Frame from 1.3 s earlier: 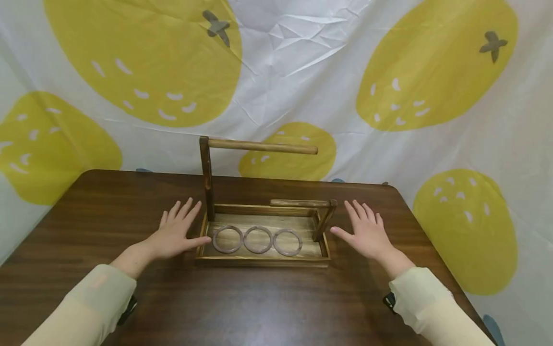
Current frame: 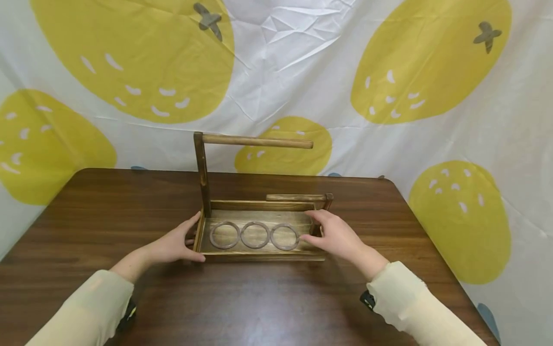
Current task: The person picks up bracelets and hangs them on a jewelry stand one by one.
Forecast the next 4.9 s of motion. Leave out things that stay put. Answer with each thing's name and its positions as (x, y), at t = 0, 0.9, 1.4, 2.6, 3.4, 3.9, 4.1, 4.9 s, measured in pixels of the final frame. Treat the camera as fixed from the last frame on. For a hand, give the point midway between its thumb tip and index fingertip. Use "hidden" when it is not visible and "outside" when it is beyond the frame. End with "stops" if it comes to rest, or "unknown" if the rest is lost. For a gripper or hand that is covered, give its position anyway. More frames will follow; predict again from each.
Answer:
translucent pale purple bracelet: (284, 237) (284, 237) (284, 237) (282, 236) (283, 233) (287, 231) (289, 229) (294, 228)
right hand: (303, 222) (290, 225) (284, 228) (282, 231) (283, 224) (285, 224) (286, 225) (291, 223)

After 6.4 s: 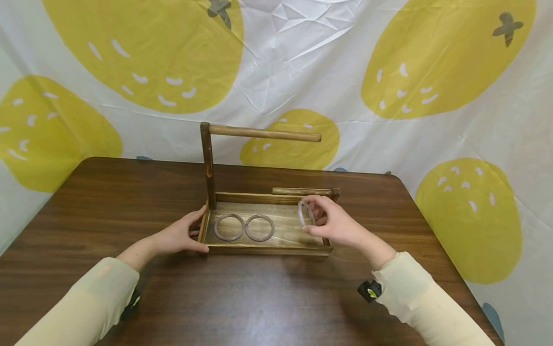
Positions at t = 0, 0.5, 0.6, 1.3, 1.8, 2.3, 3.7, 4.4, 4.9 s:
translucent pale purple bracelet: (306, 214) (309, 207) (311, 206) (320, 188) (324, 176) (327, 166) (323, 144) (318, 138) (313, 133)
right hand: (304, 212) (309, 202) (311, 199) (319, 181) (324, 169) (327, 159) (322, 139) (318, 134) (312, 131)

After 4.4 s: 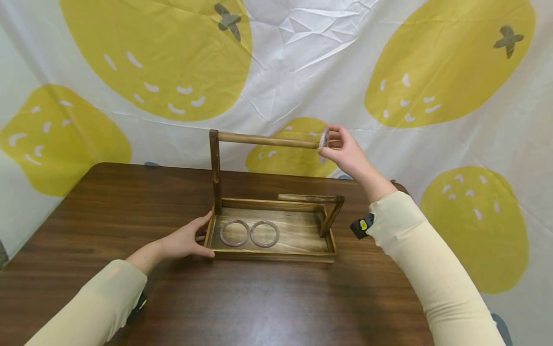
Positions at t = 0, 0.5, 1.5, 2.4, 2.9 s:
translucent pale purple bracelet: (323, 145) (318, 140) (305, 138) (286, 139) (273, 137)
right hand: (323, 141) (317, 138) (304, 135) (285, 137) (273, 137)

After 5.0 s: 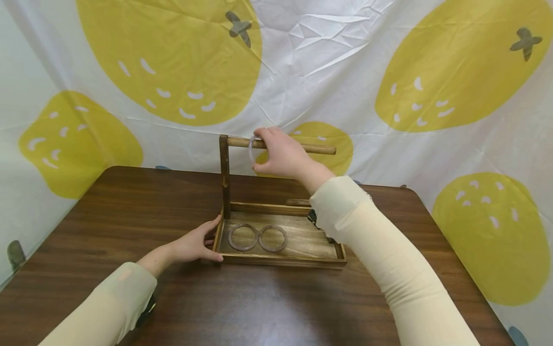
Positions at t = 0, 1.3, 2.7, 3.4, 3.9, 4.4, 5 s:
right hand: (258, 151) (255, 147) (275, 180) (272, 203) (265, 213) (263, 223) (266, 227)

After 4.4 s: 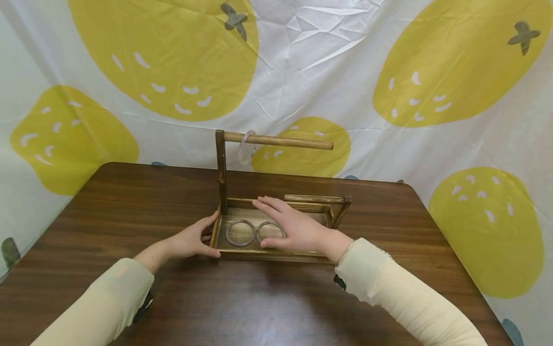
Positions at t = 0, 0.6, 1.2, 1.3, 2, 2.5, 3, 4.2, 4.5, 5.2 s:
right hand: (261, 219) (263, 224) (265, 225) (266, 225) (265, 227) (265, 230) (266, 232) (266, 224) stops

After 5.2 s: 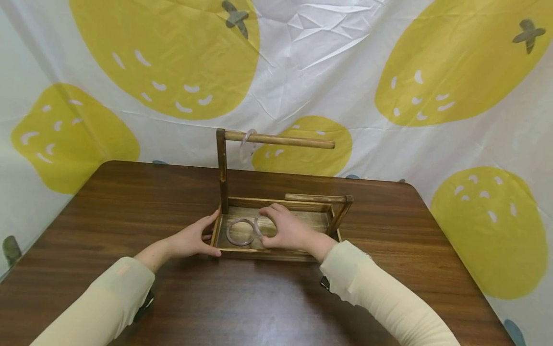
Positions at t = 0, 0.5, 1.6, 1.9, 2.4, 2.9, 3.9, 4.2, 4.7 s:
translucent pale purple bracelet: (264, 229) (262, 226) (254, 215) (256, 208) (261, 199) (265, 191) (280, 181) (285, 180) (295, 177)
right hand: (264, 222) (262, 221) (252, 210) (254, 204) (259, 193) (265, 185) (281, 173) (287, 171) (296, 169)

